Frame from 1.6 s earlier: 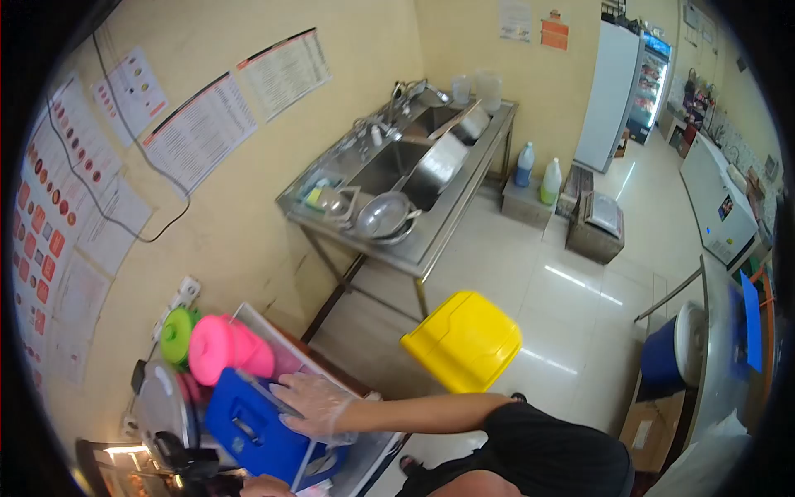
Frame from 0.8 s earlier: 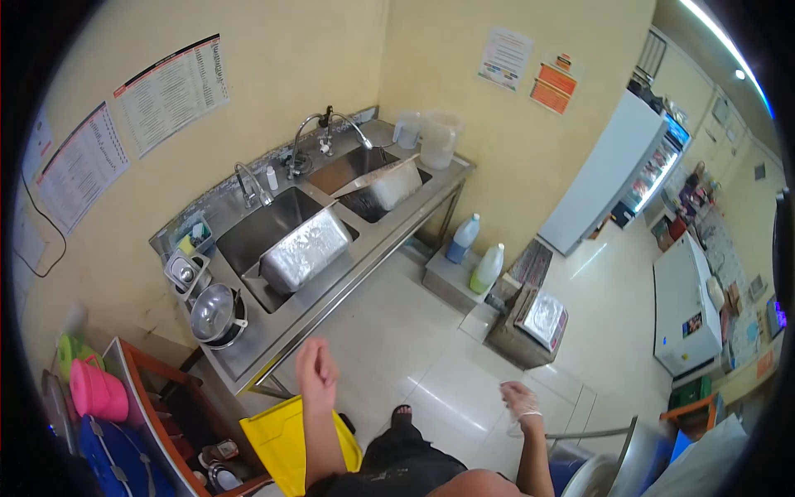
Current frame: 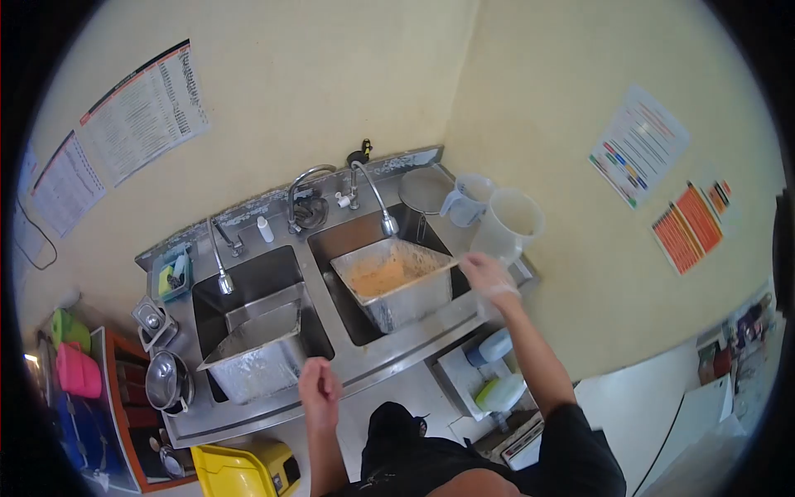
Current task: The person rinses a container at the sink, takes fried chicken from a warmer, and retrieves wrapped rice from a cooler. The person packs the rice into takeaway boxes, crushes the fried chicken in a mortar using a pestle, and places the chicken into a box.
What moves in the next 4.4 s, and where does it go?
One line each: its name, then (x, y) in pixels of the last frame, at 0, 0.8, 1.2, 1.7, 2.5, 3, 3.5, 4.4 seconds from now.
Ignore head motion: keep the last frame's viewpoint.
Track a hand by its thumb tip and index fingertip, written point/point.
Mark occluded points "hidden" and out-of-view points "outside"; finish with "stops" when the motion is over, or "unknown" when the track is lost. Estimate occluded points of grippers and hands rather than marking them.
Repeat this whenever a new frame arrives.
round mesh strainer with black handle: (426, 191) (422, 179) (429, 135) (513, 160) (517, 201) stops
flexible faucet with spray head: (388, 220) (388, 220) (388, 220) (388, 220) (388, 220) (388, 220) (384, 211) (373, 237)
left hand: (310, 363)/(324, 366) (329, 209)/(332, 209) (336, 192)/(335, 194) (330, 197)/(328, 198) (319, 262)/(322, 259) (327, 267)/(331, 266) (388, 206)/(381, 202) (364, 409)/(372, 411)
right hand: (468, 266)/(470, 263) (419, 214)/(423, 216) (432, 178)/(431, 183) (527, 200)/(521, 211) (534, 237)/(523, 248) (564, 261)/(555, 267) (589, 355)/(581, 362) (490, 386)/(488, 389)

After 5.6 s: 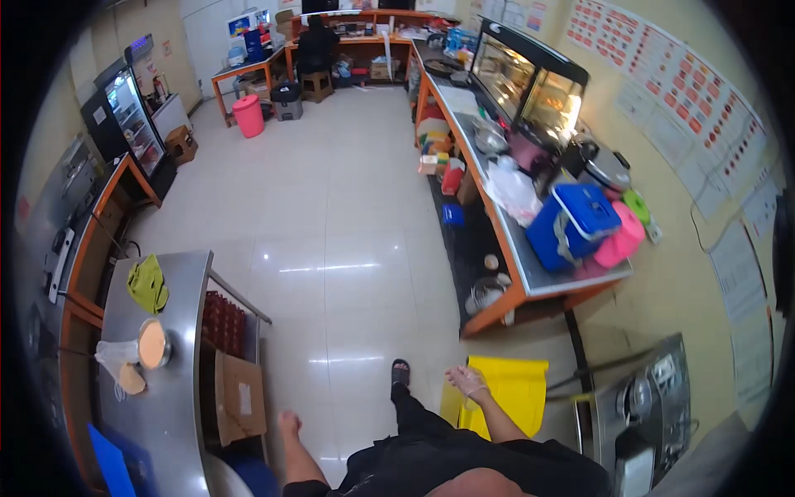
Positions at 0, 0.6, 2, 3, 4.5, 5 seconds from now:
fried chicken piece: hidden hidden hidden (495, 58) (435, 64) (435, 64)
fried chicken piece: hidden hidden hidden hidden (499, 60) (453, 56)
left hand: (293, 408)/(295, 413) (299, 289)/(305, 293) (395, 105)/(395, 108) (383, 97)/(384, 99) (401, 81)/(401, 84) (396, 84)/(396, 88)
right hand: (452, 370)/(448, 376) (413, 205)/(412, 214) (462, 82)/(461, 85) (487, 54)/(496, 53) (495, 55)/(501, 57) (449, 50)/(454, 52)

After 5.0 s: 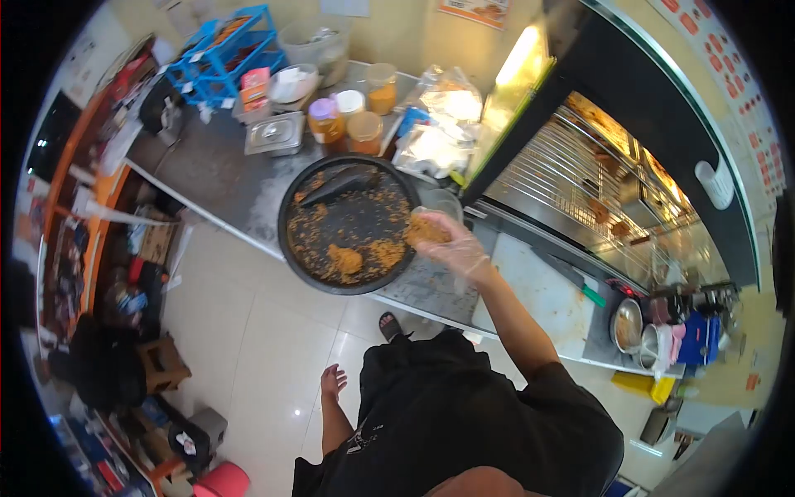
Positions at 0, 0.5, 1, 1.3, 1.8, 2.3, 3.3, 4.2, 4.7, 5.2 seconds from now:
fried chicken piece: (426, 230) (365, 236) (349, 213) (355, 224) stops
fried chicken piece: hidden hidden hidden hidden hidden hidden hidden (575, 141) (595, 160) hidden
left hand: (333, 366)/(336, 364) (340, 389)/(343, 386) (327, 362)/(329, 358) (341, 375)/(344, 375) (585, 268)/(590, 248) (700, 226)/(698, 213) (563, 296)/(570, 289) (377, 316)/(382, 309) (377, 318)/(382, 312) (383, 320)/(386, 314)
right hand: (422, 244)/(421, 217) (375, 250)/(373, 221) (369, 231)/(369, 220) (407, 247)/(408, 225) (686, 266)/(695, 254) (746, 207)/(740, 186) (592, 238)/(593, 216) (574, 145)/(586, 134) (608, 154)/(604, 150) (604, 125)/(590, 118)

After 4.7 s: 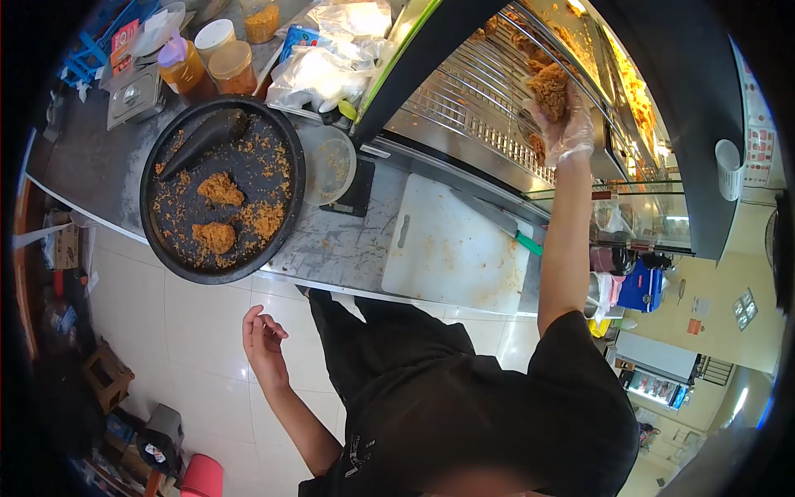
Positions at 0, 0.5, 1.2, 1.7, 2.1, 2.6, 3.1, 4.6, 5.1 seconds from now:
steel tray with crumbs: (574, 45) (574, 45) (574, 45) (583, 73) (590, 115) (542, 296) (493, 319) (488, 264) (488, 264)
sliding glass door: (621, 214) (621, 214) (621, 214) (621, 214) (621, 214) (621, 214) (621, 214) (627, 209) (603, 188)
left hand: (256, 319)/(261, 308) (266, 316)/(269, 306) (327, 291)/(334, 275) (604, 240)/(607, 213) (667, 223)/(673, 196) (591, 251)/(595, 239) (524, 283)/(527, 269) (612, 248)/(626, 239) (588, 228)/(596, 213)
right hand: (569, 85)/(562, 79) (563, 49)/(542, 39) (577, 118)/(581, 102) (640, 155)/(619, 144) (637, 192)/(622, 182) (567, 369)/(571, 347) (528, 362)/(525, 350) (585, 352)/(580, 347) (589, 347)/(588, 342)

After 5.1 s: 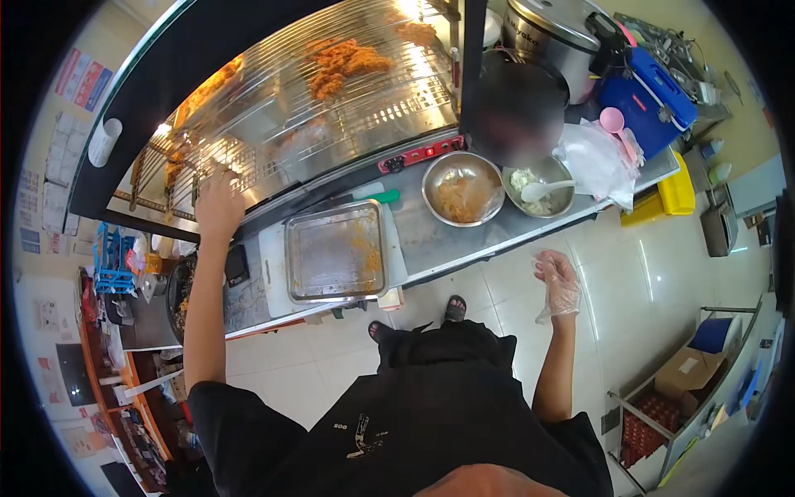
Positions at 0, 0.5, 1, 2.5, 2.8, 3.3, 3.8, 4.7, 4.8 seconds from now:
steel tray with crumbs: (335, 252) (335, 252) (335, 252) (584, 373) (655, 431) (678, 476) (692, 470) hidden hidden
sliding glass door: (292, 118) (207, 162) (187, 168) hidden hidden hidden hidden (208, 185) (208, 185)
left hand: (235, 193)/(232, 176) (193, 220)/(182, 207) (171, 227)/(163, 222) (491, 346)/(491, 342) (559, 367)/(557, 364) (610, 371)/(605, 370) (652, 382)/(650, 377) (517, 477)/(514, 471) (503, 478)/(499, 472)
right hand: (547, 261)/(545, 254) (587, 261)/(583, 255) (517, 259)/(514, 254) (587, 411)/(586, 395) (632, 459)/(634, 451) (654, 493)/(652, 492) (674, 477)/(673, 477) (685, 415)/(685, 414) (690, 410)/(689, 405)

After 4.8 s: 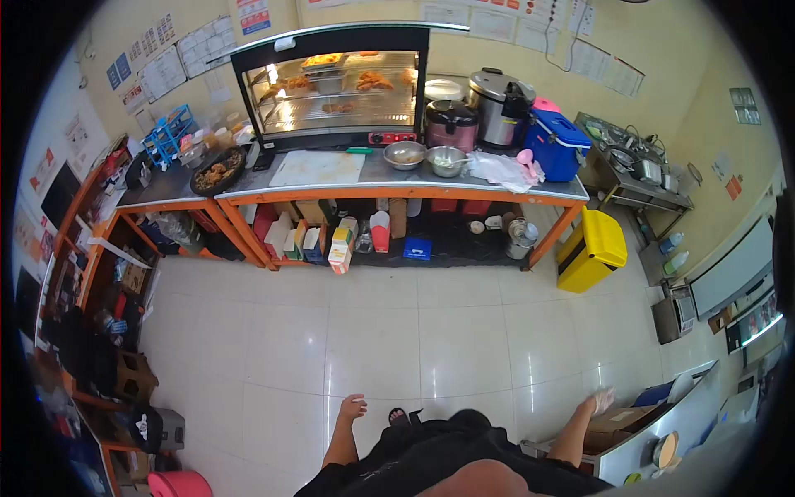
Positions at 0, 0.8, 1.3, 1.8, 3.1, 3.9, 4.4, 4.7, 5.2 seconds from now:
flat red takeaway box: (265, 221) (265, 221) (265, 221) (265, 221) (243, 233) (249, 235) (250, 228) (251, 224) (252, 216)
left hand: (364, 401)/(363, 395) (328, 360)/(333, 362) (260, 259)/(262, 263) (251, 216)/(251, 217) (250, 221)/(249, 216) (250, 217)/(249, 217) (253, 218)/(252, 219) (248, 218)/(248, 220) (244, 216)/(246, 214)
right hand: (611, 390)/(610, 391) (358, 248)/(362, 253) (303, 237)/(301, 241) (275, 232)/(277, 237) (264, 218)/(262, 219) (260, 221)/(262, 219) (257, 220)/(259, 218) (255, 224)/(258, 223) (257, 226)/(259, 226)

